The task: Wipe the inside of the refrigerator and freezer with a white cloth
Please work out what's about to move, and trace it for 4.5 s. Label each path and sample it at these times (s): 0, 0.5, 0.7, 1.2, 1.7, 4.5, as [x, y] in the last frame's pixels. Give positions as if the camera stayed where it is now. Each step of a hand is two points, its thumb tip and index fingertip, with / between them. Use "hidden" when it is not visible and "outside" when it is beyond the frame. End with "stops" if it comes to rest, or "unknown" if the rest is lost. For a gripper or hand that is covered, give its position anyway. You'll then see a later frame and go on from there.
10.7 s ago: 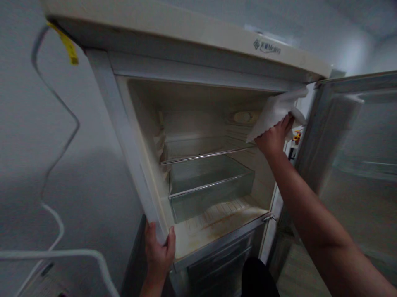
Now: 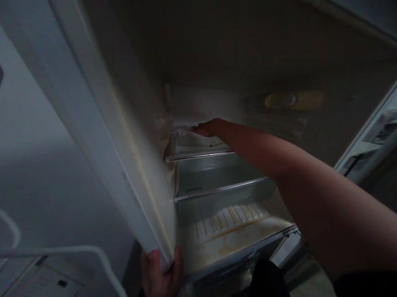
white cloth: hidden hidden hidden [180, 153] [261, 146] [237, 269]

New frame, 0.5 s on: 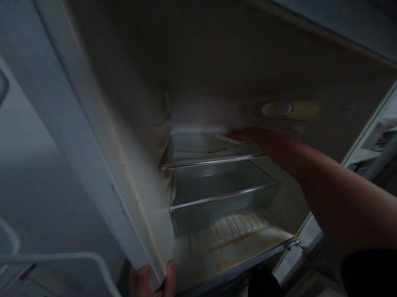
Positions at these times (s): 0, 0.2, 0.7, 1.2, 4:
white cloth: hidden hidden [176, 160] [259, 153] [235, 287]

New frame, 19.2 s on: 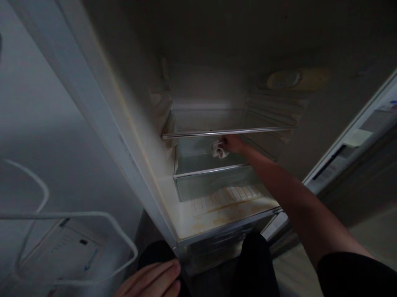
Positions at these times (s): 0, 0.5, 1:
white cloth: [218, 148] [206, 159] [218, 206]
right hand: [219, 144]/[221, 143] [209, 146]/[215, 154] [226, 205]/[227, 207]

